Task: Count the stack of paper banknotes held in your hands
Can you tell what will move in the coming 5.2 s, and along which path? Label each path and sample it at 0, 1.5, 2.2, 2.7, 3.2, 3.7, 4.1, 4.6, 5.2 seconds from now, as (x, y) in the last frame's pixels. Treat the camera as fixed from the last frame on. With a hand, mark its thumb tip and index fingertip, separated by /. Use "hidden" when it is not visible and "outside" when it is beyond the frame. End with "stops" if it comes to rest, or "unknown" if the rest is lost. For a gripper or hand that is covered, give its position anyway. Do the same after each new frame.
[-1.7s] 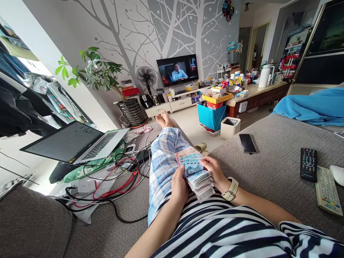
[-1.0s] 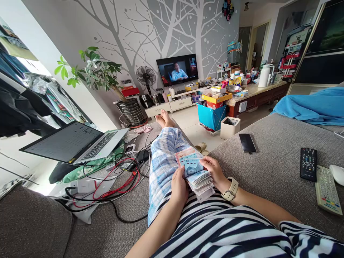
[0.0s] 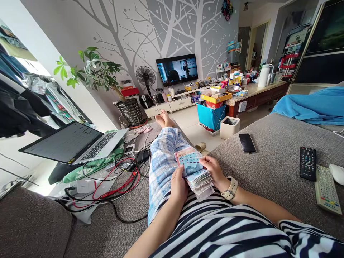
stack of paper banknotes: (195, 173) (195, 173) (195, 172) (197, 173) (202, 169) (201, 169) (203, 168) (199, 169) (198, 172)
left hand: (184, 165)/(187, 163) (189, 167)/(189, 163) (184, 165)/(188, 162) (187, 166)/(190, 167) (192, 163)/(194, 163) (194, 166)/(196, 162) (194, 162)/(197, 161) (188, 162)/(191, 161) (188, 167)/(188, 167)
right hand: (200, 160)/(203, 166) (199, 162)/(203, 162) (201, 159)/(203, 166) (200, 159)/(202, 165) (206, 154)/(206, 160) (204, 157)/(205, 160) (206, 155)/(206, 158) (204, 157)/(205, 162) (202, 158)/(204, 164)

